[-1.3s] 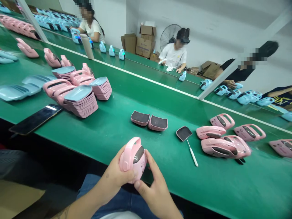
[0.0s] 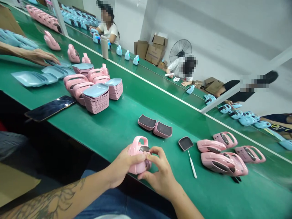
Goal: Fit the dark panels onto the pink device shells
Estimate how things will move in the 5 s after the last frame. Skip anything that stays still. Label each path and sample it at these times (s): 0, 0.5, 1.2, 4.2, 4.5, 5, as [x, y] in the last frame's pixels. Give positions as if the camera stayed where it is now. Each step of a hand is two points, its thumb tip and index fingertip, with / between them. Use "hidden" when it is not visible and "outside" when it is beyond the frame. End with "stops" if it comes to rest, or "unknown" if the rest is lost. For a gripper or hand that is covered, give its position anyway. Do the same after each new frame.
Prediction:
pink speaker shell with handle: hidden [146, 149] [135, 145] [188, 107] [184, 108] [209, 109]
dark panel with pink backing: [142, 162] [146, 151] [135, 145] [183, 109] [179, 109] [204, 111]
left hand: [147, 153]/[147, 142] [139, 141]/[142, 145] [127, 136]/[135, 137] [137, 108]/[138, 108] [143, 113]/[143, 112] [152, 120]/[153, 117]
right hand: [137, 174]/[143, 155] [141, 164]/[144, 141] [144, 149]/[142, 152] [185, 109]/[188, 111] [182, 111]/[184, 112] [177, 128]/[176, 128]

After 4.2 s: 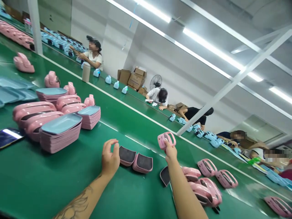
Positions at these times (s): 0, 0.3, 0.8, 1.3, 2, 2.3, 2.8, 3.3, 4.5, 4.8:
pink speaker shell with handle: [167, 140] [163, 139] [183, 152] stops
dark panel with pink backing: [163, 142] [159, 141] [181, 153] stops
dark panel with pink backing: [144, 162] [144, 162] [144, 162] [144, 162] [146, 162] [146, 162] [145, 161] [150, 167] [156, 173] [156, 173]
left hand: [116, 143]/[118, 142] [123, 147]/[123, 145] [133, 155]/[134, 151] [139, 157]/[137, 156] [140, 156]/[140, 157] [140, 156]/[140, 159] [138, 155]/[138, 157] [140, 158]/[140, 161] [142, 164]/[146, 167] [142, 164]/[146, 168]
right hand: [165, 138]/[167, 139] [162, 139]/[165, 140] [159, 161]/[158, 160] [154, 169]/[154, 163] [154, 169]/[152, 164] [154, 169]/[153, 164] [155, 169]/[153, 164] [161, 170]/[151, 168] [169, 172]/[156, 164] [168, 172]/[156, 164]

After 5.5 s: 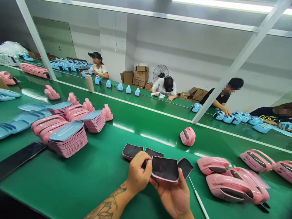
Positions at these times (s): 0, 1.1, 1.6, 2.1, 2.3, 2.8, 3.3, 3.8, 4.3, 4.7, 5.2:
pink speaker shell with handle: [108, 113] [119, 112] [111, 185] [112, 189] [121, 193] [127, 198] [127, 197] [131, 194] [129, 196] [124, 203] [113, 218]
dark panel with pink backing: [165, 168] hidden [163, 172] [152, 185] [145, 192] [138, 194] [137, 197] [140, 197] [140, 195] [134, 198] [133, 204]
left hand: [149, 160]/[152, 163] [122, 109]/[120, 112] [105, 190]/[102, 193] [115, 205]/[110, 165] [122, 203]/[116, 165] [134, 215]/[125, 169] [133, 211]/[124, 171] [140, 206]/[132, 168] [141, 204]/[134, 169] [126, 190]/[137, 175] [128, 194]/[141, 182]

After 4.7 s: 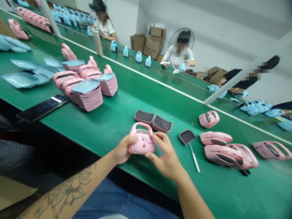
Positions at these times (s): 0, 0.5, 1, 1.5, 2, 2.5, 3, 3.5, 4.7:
pink speaker shell with handle: [142, 139] [134, 146] [127, 147] [126, 148] [120, 161] [127, 159] [128, 155] [129, 155] [162, 168]
dark panel with pink backing: [144, 144] [135, 150] [128, 150] [127, 151] [114, 171] [127, 169] [130, 165] [131, 165] [157, 176]
left hand: [139, 137]/[147, 131] [140, 140]/[149, 136] [131, 135]/[143, 136] [131, 137]/[142, 139] [116, 130]/[127, 137] [133, 155]/[137, 131] [132, 166]/[139, 138] [136, 167]/[138, 143] [146, 179]/[155, 147]
right hand: [145, 154]/[149, 133] [145, 154]/[147, 138] [150, 146]/[141, 150] [146, 148]/[137, 146] [124, 171]/[142, 148] [144, 154]/[156, 140] [140, 166]/[148, 143] [139, 164]/[147, 145] [167, 179]/[171, 158]

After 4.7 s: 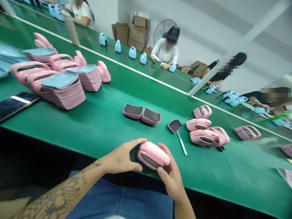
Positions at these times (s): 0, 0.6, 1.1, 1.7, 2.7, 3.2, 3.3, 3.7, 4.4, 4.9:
pink speaker shell with handle: [153, 156] [153, 158] [165, 142] [170, 98] [181, 100] stops
pink speaker shell with handle: [104, 72] [104, 72] [104, 72] [104, 72] [104, 72] [104, 72] [104, 72] [104, 72] [113, 99] [123, 127]
dark panel with pink backing: [148, 164] [148, 166] [160, 152] [166, 100] [176, 101] stops
dark panel with pink backing: [151, 116] [151, 116] [151, 116] [151, 116] [150, 115] [153, 113] [154, 114] [158, 117] [163, 120] [152, 134]
left hand: [139, 169]/[145, 139] [147, 168]/[152, 141] [149, 142]/[152, 125] [124, 105]/[124, 107] [143, 113]/[143, 109] [143, 112]/[145, 107] [143, 112]/[146, 108] [146, 117]/[150, 109] unknown
right hand: [158, 166]/[162, 147] [150, 163]/[159, 147] [157, 153]/[166, 135] [170, 99]/[173, 99] [159, 117]/[157, 115] [164, 115]/[162, 114] [166, 115]/[163, 113] [170, 119]/[161, 112] [178, 122]/[163, 113] [157, 138]/[152, 121]

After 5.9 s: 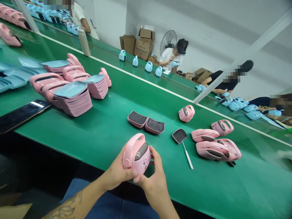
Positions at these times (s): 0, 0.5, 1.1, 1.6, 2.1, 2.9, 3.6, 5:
pink speaker shell with handle: [136, 155] [134, 156] [133, 157] [136, 160] [132, 156] [133, 150] [128, 153] [132, 165]
dark panel with pink backing: [143, 162] [143, 162] [142, 161] [143, 159] [140, 154] [137, 150] [135, 152] [136, 174]
left hand: [137, 172]/[140, 137] [139, 169]/[139, 138] [140, 165]/[141, 138] [141, 150]/[147, 146] [137, 144]/[143, 145] [132, 139]/[142, 138] [130, 142]/[141, 141] [131, 176]/[137, 147]
right hand: [132, 175]/[149, 148] [136, 174]/[149, 147] [134, 173]/[149, 148] [141, 171]/[144, 148] [140, 164]/[141, 144] [142, 162]/[143, 146] [140, 162]/[136, 157] [142, 178]/[148, 152]

